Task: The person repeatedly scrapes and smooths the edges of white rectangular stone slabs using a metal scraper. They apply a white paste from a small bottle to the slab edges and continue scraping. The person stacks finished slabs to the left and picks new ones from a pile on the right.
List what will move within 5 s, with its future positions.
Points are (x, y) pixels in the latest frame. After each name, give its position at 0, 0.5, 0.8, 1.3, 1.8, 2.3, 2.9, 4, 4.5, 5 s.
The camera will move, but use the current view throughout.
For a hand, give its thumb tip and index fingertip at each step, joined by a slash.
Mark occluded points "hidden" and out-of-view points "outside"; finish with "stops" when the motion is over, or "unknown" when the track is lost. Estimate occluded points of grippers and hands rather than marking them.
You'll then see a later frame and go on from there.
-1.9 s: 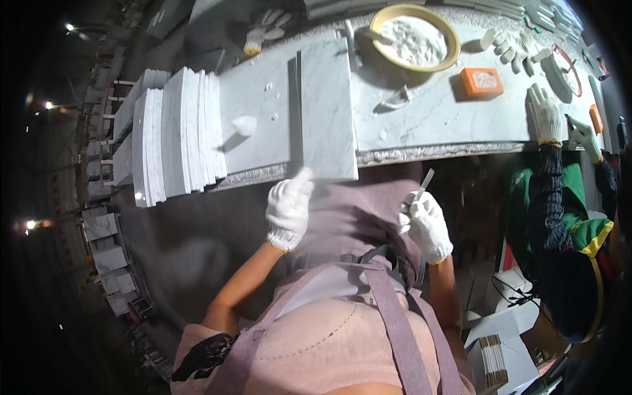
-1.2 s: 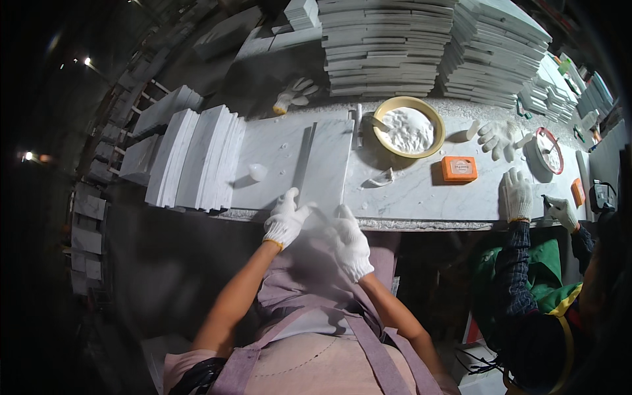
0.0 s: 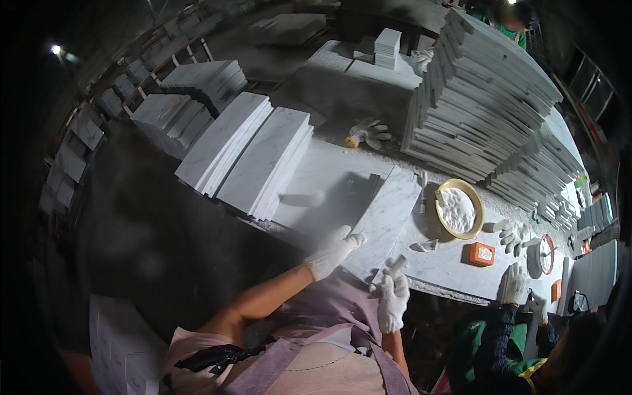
white marble slab: (383, 219) (273, 159) (268, 157) (258, 158) stops
thin metal scraper blade: (395, 268) (378, 271) (372, 274) (376, 280) (385, 289) (421, 298) (418, 299) (380, 278) (400, 297) (407, 292)
left hand: (364, 239)/(348, 229) (248, 179)/(250, 181) (239, 167)/(242, 173) (202, 194)/(210, 191) (217, 201)/(210, 190) (393, 236)/(403, 211) (352, 317)/(366, 305) (383, 255)/(391, 234) (392, 217)/(393, 192) (405, 196)/(405, 178)
right hand: (386, 276)/(387, 269) (368, 282)/(368, 275) (364, 283)/(364, 280) (368, 291)/(368, 288) (378, 299)/(375, 296) (409, 305)/(407, 301) (408, 306)/(405, 303) (378, 291)/(381, 283) (396, 305)/(397, 298) (402, 302)/(402, 298)

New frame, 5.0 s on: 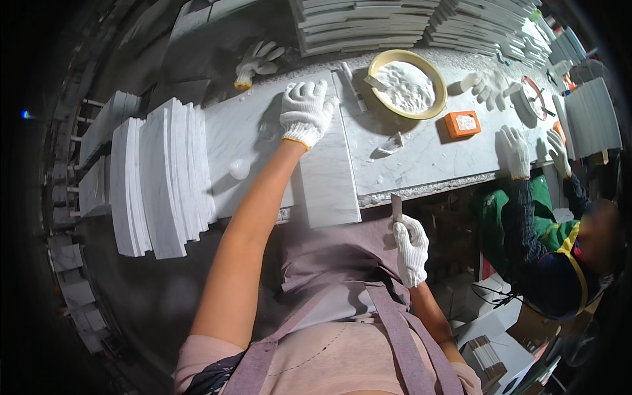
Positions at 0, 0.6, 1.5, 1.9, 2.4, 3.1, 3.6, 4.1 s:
white marble slab: (325, 156) (328, 164) (330, 177) stops
thin metal scraper blade: (397, 209) (401, 192) (407, 104) (404, 105) (408, 106) (345, 123) (373, 122) (401, 169)
left hand: (334, 102)/(323, 83) (339, 99)/(325, 92) (331, 168)/(322, 147) (332, 168)/(322, 147) (332, 167)/(321, 148) (330, 166)/(320, 147) (324, 176)/(314, 160) (257, 177)/(227, 172)
right hand: (397, 224)/(394, 218) (405, 209)/(401, 200) (419, 108)/(415, 108) (417, 109)/(413, 107) (421, 111)/(419, 107) (360, 130)/(360, 120) (383, 143)/(383, 128) (393, 187)/(386, 180)

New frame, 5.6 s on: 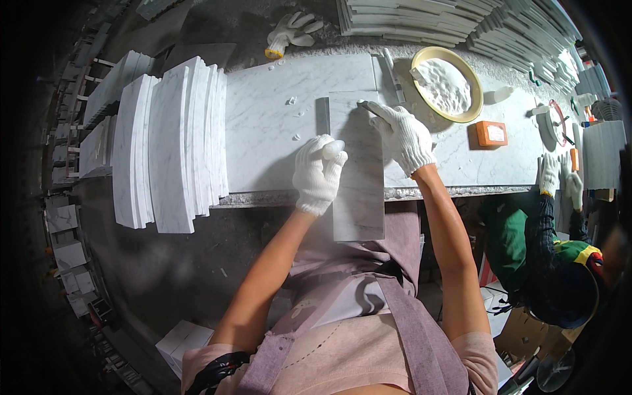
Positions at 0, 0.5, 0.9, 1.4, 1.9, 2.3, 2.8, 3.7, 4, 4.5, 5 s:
thin metal scraper blade: (371, 108) (371, 118) (371, 116) (369, 114) (369, 112) (389, 137) (409, 124) stops
small translucent squeeze bottle: (331, 150) (332, 149) (332, 149) (330, 149) (329, 146) (322, 144) (319, 108) (329, 106) stops
left hand: (344, 156)/(337, 144) (342, 156)/(334, 144) (341, 156)/(333, 143) (340, 156)/(332, 142) (340, 154)/(333, 142) (328, 147)/(318, 134) (322, 117)/(313, 97) (319, 113)/(326, 94) stops
right hand: (382, 121)/(372, 104) (379, 133)/(372, 115) (378, 135)/(372, 118) (377, 132)/(370, 116) (378, 129)/(372, 114) (389, 157)/(388, 126) (412, 147)/(414, 126) stops

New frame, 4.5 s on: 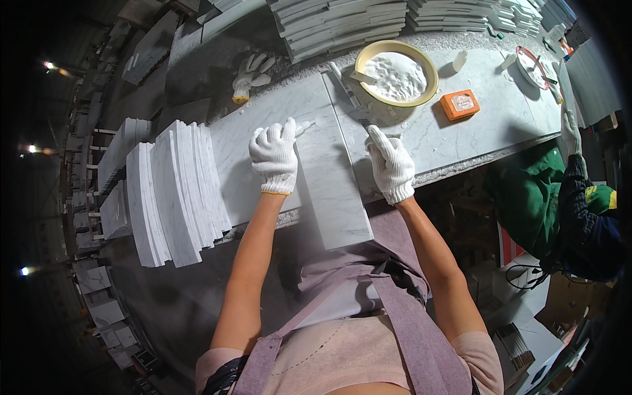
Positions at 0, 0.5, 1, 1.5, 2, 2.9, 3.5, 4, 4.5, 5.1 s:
small translucent squeeze bottle: (295, 130) (296, 130) (273, 133) (244, 149) stops
left hand: (289, 137)/(291, 121) (289, 138)/(291, 121) (278, 139)/(266, 129) (250, 149)/(240, 149) (270, 168)/(252, 161) (329, 125)/(312, 101) (328, 128)/(313, 104) (328, 131)/(305, 101) (323, 112)/(303, 90) (335, 138)/(314, 107)

